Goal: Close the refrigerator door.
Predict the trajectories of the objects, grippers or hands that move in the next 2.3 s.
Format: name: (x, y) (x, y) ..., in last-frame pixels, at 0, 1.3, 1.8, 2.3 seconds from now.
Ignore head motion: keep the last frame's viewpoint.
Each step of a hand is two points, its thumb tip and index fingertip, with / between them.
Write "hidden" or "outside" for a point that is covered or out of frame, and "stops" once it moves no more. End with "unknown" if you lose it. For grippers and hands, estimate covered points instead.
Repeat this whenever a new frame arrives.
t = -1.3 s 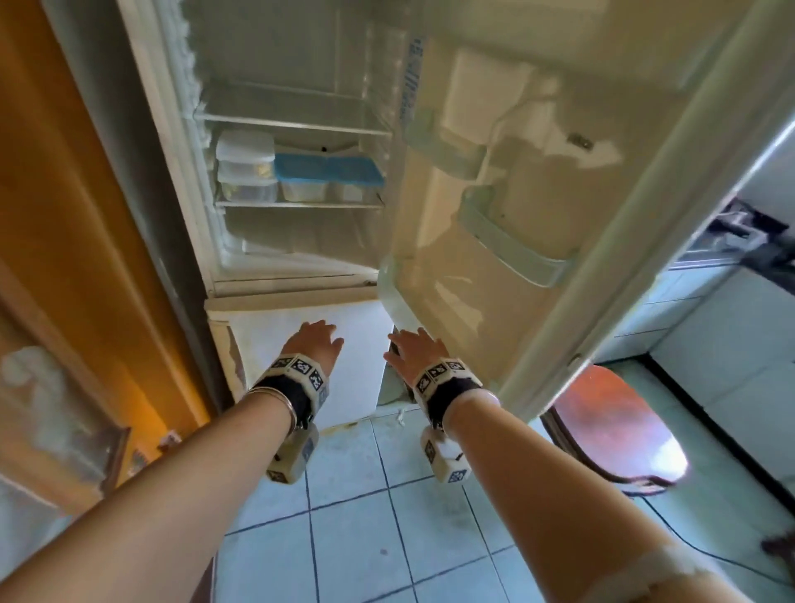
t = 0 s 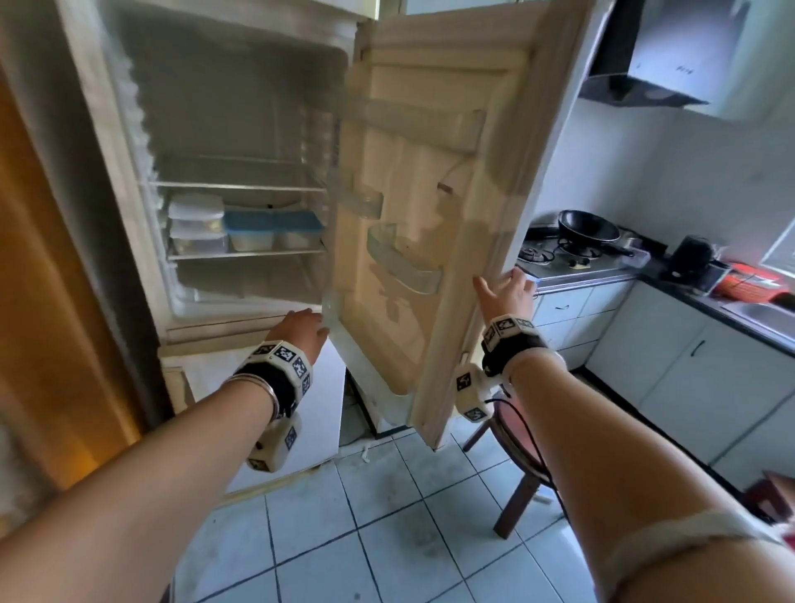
white upper refrigerator door: (435, 230) (235, 183) (240, 167) (236, 165)
left hand: (322, 325)/(318, 311) (152, 240)/(119, 239) (144, 209)/(93, 181) (152, 204)/(101, 164)
right hand: (477, 279)/(510, 273) (155, 236)/(162, 213) (179, 204)/(177, 179) (191, 206)/(190, 185)

